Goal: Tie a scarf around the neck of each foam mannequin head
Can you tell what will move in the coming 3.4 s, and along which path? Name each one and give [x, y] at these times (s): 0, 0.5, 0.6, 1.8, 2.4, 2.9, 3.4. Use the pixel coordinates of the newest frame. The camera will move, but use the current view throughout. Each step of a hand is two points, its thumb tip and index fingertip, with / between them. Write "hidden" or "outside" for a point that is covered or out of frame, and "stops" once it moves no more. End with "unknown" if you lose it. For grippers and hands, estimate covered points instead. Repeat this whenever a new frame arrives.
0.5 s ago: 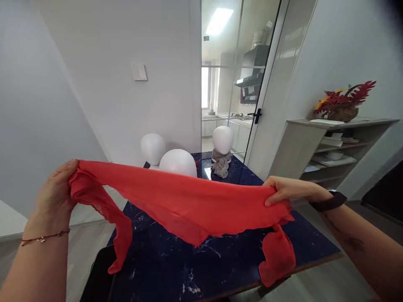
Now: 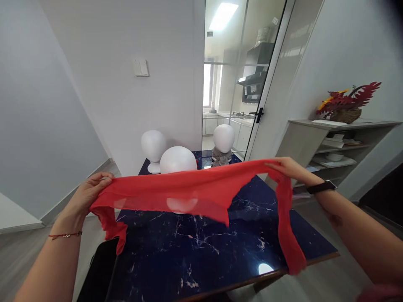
coral red scarf: [192, 191] [208, 250] [209, 248] [202, 225] [203, 229] [185, 164] [189, 146]
left hand: [113, 178]/[111, 179] [128, 264]/[131, 266] [129, 267]/[131, 271] [175, 255]/[178, 227] [158, 245]/[171, 242] [137, 183]/[134, 190] [144, 161]/[142, 164]

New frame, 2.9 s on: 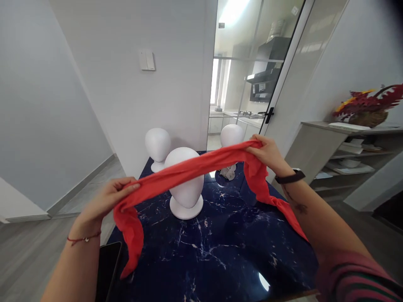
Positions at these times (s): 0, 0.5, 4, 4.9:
coral red scarf: [192, 169] [195, 147] [180, 236] [189, 249]
left hand: [139, 187]/[136, 195] [147, 161]/[145, 164] [181, 221]/[182, 209] [179, 219]/[179, 208]
right hand: [242, 147]/[252, 150] [215, 141]/[219, 145] [175, 257]/[175, 238] unknown

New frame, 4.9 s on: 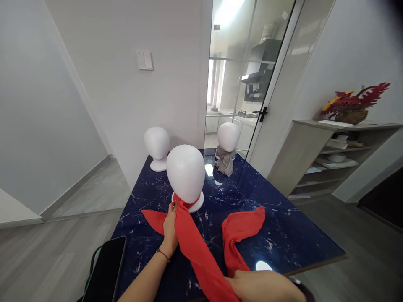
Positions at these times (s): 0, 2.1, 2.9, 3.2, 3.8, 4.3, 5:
coral red scarf: [192, 239] [173, 202] [175, 202] [176, 203] [179, 203] [180, 203] [177, 201]
left hand: [182, 212]/[181, 202] [173, 202]/[176, 213] [173, 201]/[176, 214] [174, 201]/[177, 211] [175, 193]/[178, 194] [175, 194]/[177, 192] [161, 181]/[164, 181]

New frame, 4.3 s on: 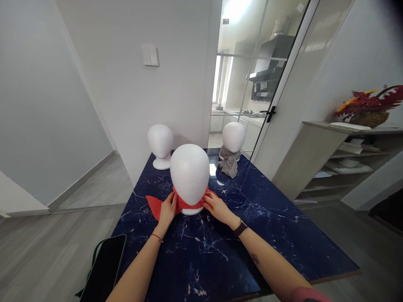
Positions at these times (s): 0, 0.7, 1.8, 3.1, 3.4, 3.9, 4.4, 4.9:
coral red scarf: [181, 204] [178, 201] [196, 205] [186, 215] [188, 213] [189, 212] [196, 217] [192, 213]
left hand: [177, 194]/[179, 192] [163, 180]/[165, 180] [174, 209]/[174, 211] [186, 217]/[192, 223] [195, 232]/[195, 237] [172, 216]/[177, 209] [187, 219]/[198, 206] [187, 219]/[193, 208]
right hand: [203, 203]/[200, 202] [204, 203]/[200, 201] [203, 208]/[200, 209] [192, 212]/[190, 212] [189, 217]/[189, 211] [192, 219]/[194, 211] unknown

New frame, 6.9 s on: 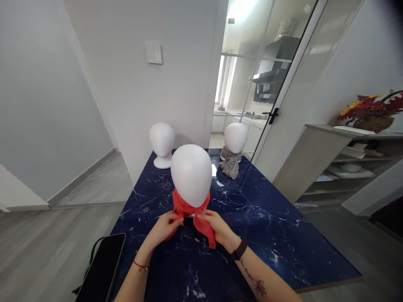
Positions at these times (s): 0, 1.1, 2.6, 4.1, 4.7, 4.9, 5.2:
coral red scarf: [192, 211] [189, 220] [254, 198] [258, 184] stops
white foam mannequin head: [191, 175] [191, 175] [271, 163] [264, 158] stops
left hand: [182, 217]/[181, 226] [183, 211]/[182, 218] [190, 204]/[192, 198] [191, 206]/[194, 205] [195, 218]/[203, 212] [196, 220]/[203, 216] [197, 220]/[205, 216]
right hand: [198, 214]/[202, 216] [194, 235]/[188, 237] [270, 188]/[265, 186] [281, 183]/[281, 179] [195, 176]/[192, 166] [188, 170]/[187, 162] [200, 179]/[202, 174]

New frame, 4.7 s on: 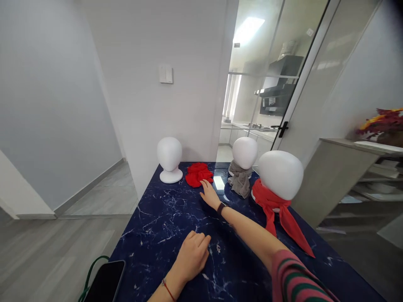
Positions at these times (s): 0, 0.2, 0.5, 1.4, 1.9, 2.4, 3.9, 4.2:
white foam mannequin head: [169, 157] [169, 157] [169, 157] [169, 157] [170, 155] [174, 155] [198, 194] [198, 194]
bright red scarf: [198, 174] [199, 175] [203, 179] [223, 198] [226, 196] [226, 197] [252, 226] [253, 278]
left hand: [204, 246]/[212, 239] [205, 248]/[213, 244] [206, 249]/[215, 244] [175, 185]/[164, 179] [177, 170]/[163, 165] [187, 171]/[173, 167] [202, 233]/[184, 221] [233, 263]/[248, 277]
right hand: [203, 193]/[200, 182] [195, 186]/[194, 176] [209, 196]/[210, 191] [222, 224]/[222, 209] [224, 221]/[226, 219] [224, 220]/[227, 219] [267, 222]/[255, 218] [262, 292]/[249, 273]

